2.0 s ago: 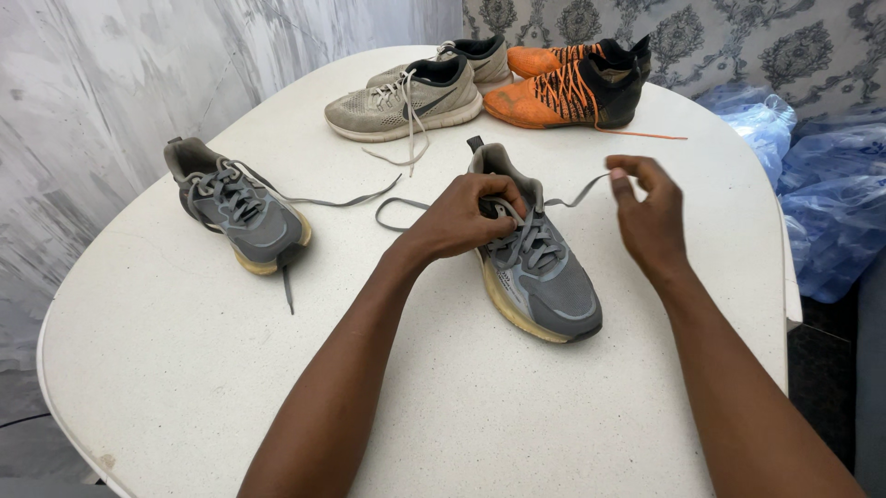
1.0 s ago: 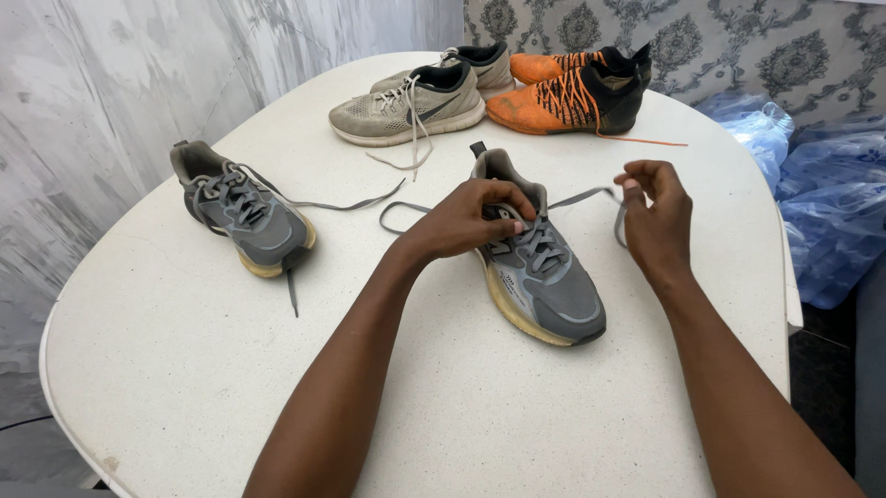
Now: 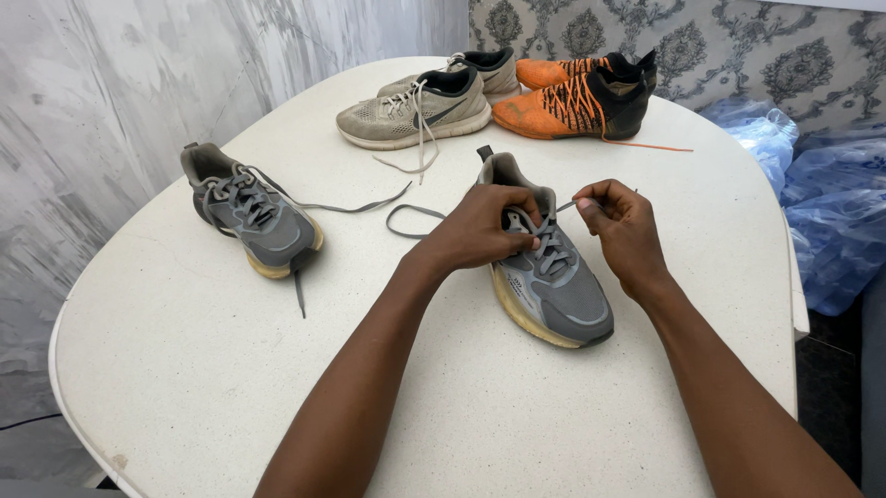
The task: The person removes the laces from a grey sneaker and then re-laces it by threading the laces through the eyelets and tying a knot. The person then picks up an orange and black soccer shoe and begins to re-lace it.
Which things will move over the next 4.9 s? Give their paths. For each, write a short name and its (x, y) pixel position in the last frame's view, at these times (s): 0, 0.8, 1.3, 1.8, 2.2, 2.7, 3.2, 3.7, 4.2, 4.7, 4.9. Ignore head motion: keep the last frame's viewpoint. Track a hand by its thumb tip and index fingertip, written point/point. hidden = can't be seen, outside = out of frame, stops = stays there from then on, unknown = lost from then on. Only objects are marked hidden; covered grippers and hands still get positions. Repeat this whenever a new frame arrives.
grey shoelace: (552, 216) (550, 223) (553, 223) (542, 233) stops
left hand: (538, 247)/(533, 232) (540, 231)/(532, 232) (550, 227)/(535, 227) (534, 234)/(532, 228) (534, 236)/(532, 231) (532, 237)/(534, 229) (533, 242)/(532, 232) (531, 227)/(530, 229) (531, 236)/(533, 232) (536, 234)/(538, 229) (540, 233)/(538, 229)
right hand: (577, 202)/(572, 204) (566, 211)/(560, 211) (557, 214)/(554, 208) (559, 215)/(554, 211) (557, 208)/(560, 237) (566, 196)/(559, 237) (549, 219)/(551, 236) (558, 217)/(553, 215) (550, 226)/(556, 229) (559, 227)/(554, 222) (560, 225)/(555, 220)

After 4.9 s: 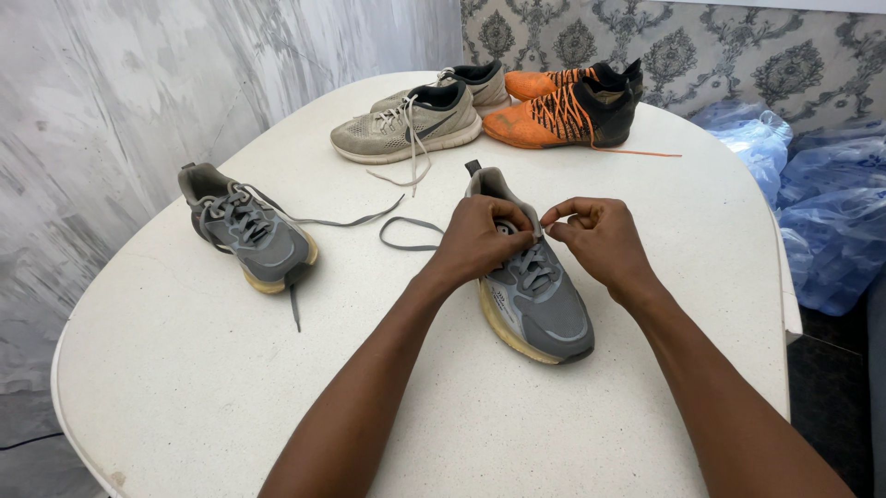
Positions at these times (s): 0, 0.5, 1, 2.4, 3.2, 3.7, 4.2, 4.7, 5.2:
grey shoelace: (539, 241) (539, 239) (531, 217) (567, 234) (547, 176) (549, 235) (530, 236) stops
left hand: (530, 240)/(528, 236) (516, 255)/(522, 240) (496, 247)/(506, 236) (567, 247)/(549, 248) (461, 147)/(472, 144) (548, 192)/(551, 180) (504, 210)/(526, 193) (516, 228)/(528, 213) (514, 228)/(520, 206)
right hand: (549, 232)/(544, 227) (556, 227)/(553, 230) (574, 197)/(568, 205) (564, 202)/(562, 194) (612, 196)/(615, 193) (555, 210)/(546, 182) (553, 213)/(547, 209) (535, 217)/(534, 219) (531, 220)/(530, 223)

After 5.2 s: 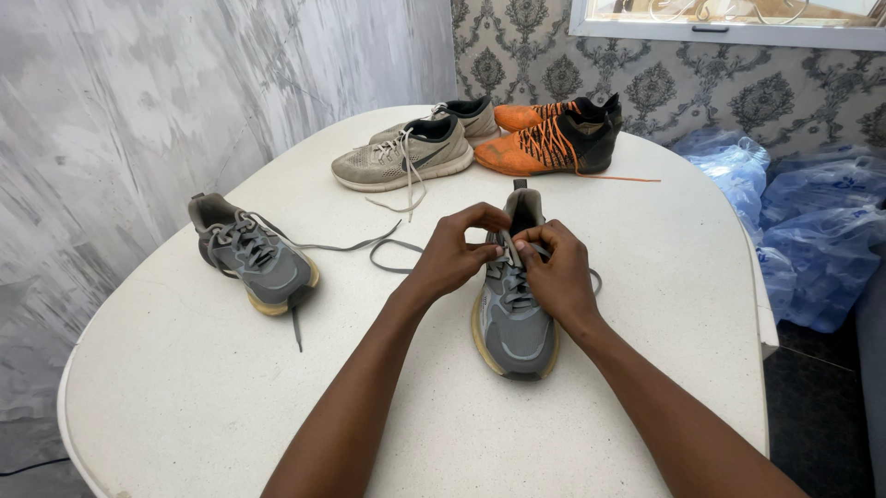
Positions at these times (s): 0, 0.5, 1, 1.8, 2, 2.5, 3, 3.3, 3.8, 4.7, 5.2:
grey shoelace: (514, 257) (512, 257) (510, 257) (488, 244) (504, 258) (502, 254) (487, 244) (483, 247) (509, 259) (504, 254) (510, 262)
left hand: (502, 252)/(506, 231) (504, 248)/(496, 249) (487, 237)/(478, 249) (380, 215)/(372, 223) (465, 230)/(460, 215) (490, 247)/(485, 247) (438, 237)/(435, 241) (396, 249)/(400, 252) (492, 261)/(490, 240) (479, 247)/(477, 258) (501, 255)/(495, 252)
right hand: (517, 243)/(516, 246) (522, 244)/(514, 245) (547, 240)/(536, 243) (549, 240)/(538, 244) (548, 241)/(536, 244) (547, 241)/(536, 244) (548, 240)/(538, 242) (548, 239)/(538, 242) (547, 239)/(538, 241) (546, 240)/(540, 241) (519, 251)/(516, 242)

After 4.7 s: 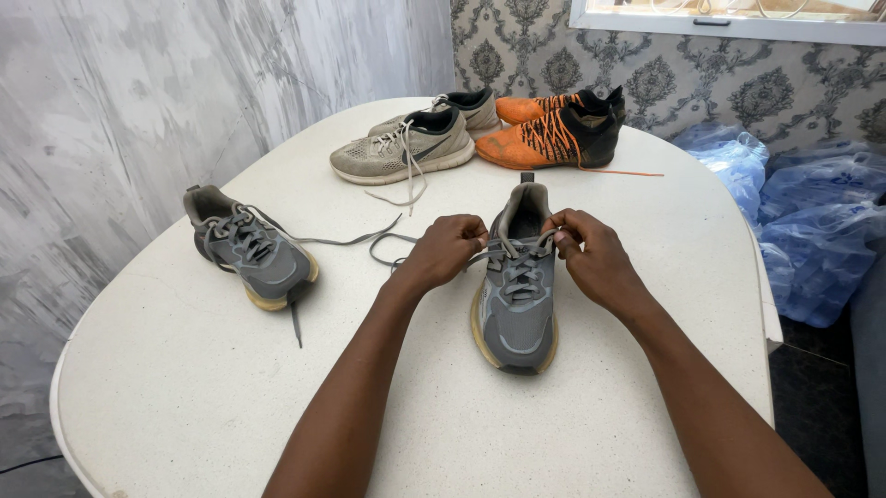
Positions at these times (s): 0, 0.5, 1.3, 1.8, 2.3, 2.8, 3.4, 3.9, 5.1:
left hand: (485, 240)/(483, 251) (508, 249)/(501, 245) (480, 229)/(472, 249) (500, 241)/(499, 233) (501, 225)/(495, 244) (498, 223)/(491, 246) (500, 236)/(490, 244) (500, 253)/(498, 247) (490, 238)/(509, 240)
right hand: (554, 233)/(547, 234) (526, 245)/(523, 235) (517, 250)/(521, 242) (522, 239)/(519, 234) (517, 239)/(521, 237) (535, 227)/(527, 238) (522, 257)/(525, 253) (519, 254)/(517, 248) (547, 233)/(541, 244)

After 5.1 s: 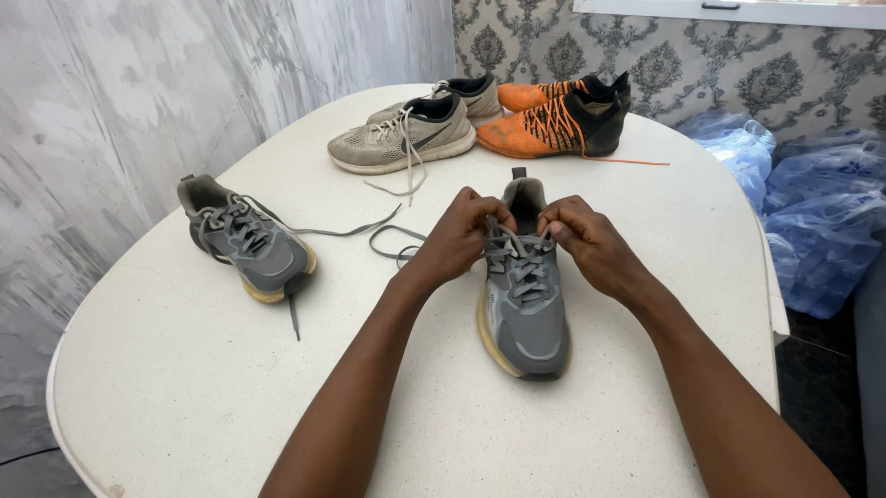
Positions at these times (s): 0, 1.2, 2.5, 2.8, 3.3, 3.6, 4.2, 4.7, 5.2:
grey shoelace: (515, 246) (499, 234) (499, 244) (505, 221) (504, 237) (514, 237) (513, 238) (492, 213) (518, 260)
left hand: (493, 230)/(512, 232) (438, 212)/(436, 208) (516, 184)/(517, 203) (454, 135)/(476, 165) (518, 173)/(531, 199) (529, 180)/(531, 212) (511, 164)/(517, 197) (454, 133)/(473, 120) (533, 202)/(543, 191)
right hand: (551, 225)/(545, 236) (547, 230)/(534, 231) (497, 245)/(501, 238) (516, 255)/(526, 251) (499, 256)/(507, 219) (542, 280)/(511, 223) (520, 239)/(521, 242) (506, 257)/(509, 252) (547, 230)/(541, 222)

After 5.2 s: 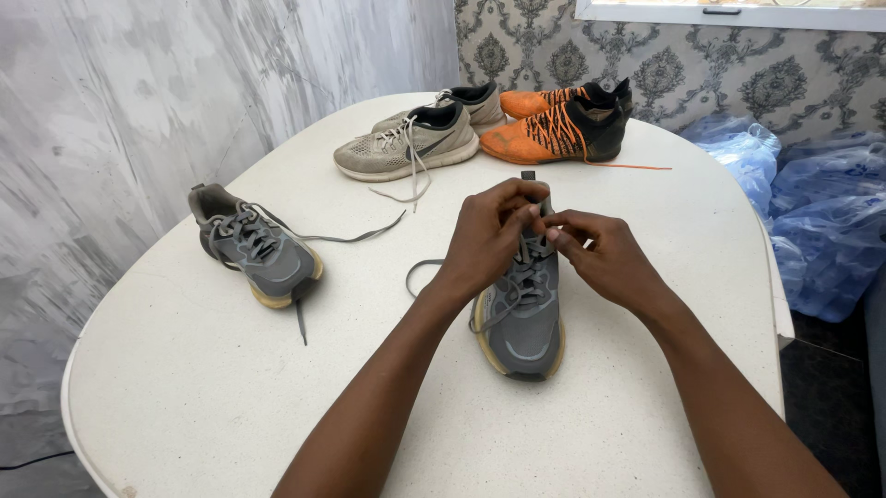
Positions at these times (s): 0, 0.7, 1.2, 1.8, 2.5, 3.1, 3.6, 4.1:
grey sneaker with yellow sole: (522, 289) (545, 297) (545, 295) (544, 294) (544, 297) stops
grey shoelace: (519, 266) (531, 270) (532, 268) (534, 266) (557, 238) (559, 244) (567, 240) (574, 246)
left hand: (533, 208)/(543, 197) (525, 234)/(527, 223) (525, 238)/(528, 232) (526, 237)/(521, 224) (535, 236)/(530, 224) (536, 234)/(534, 224) (542, 234)/(537, 209) (548, 245)/(549, 213)
right hand: (548, 236)/(542, 227) (541, 246)/(541, 222) (541, 244)/(542, 232) (541, 243)/(539, 233) (678, 192)/(663, 188) (577, 209)/(587, 246) (695, 168)/(672, 204) (601, 191)/(620, 195)

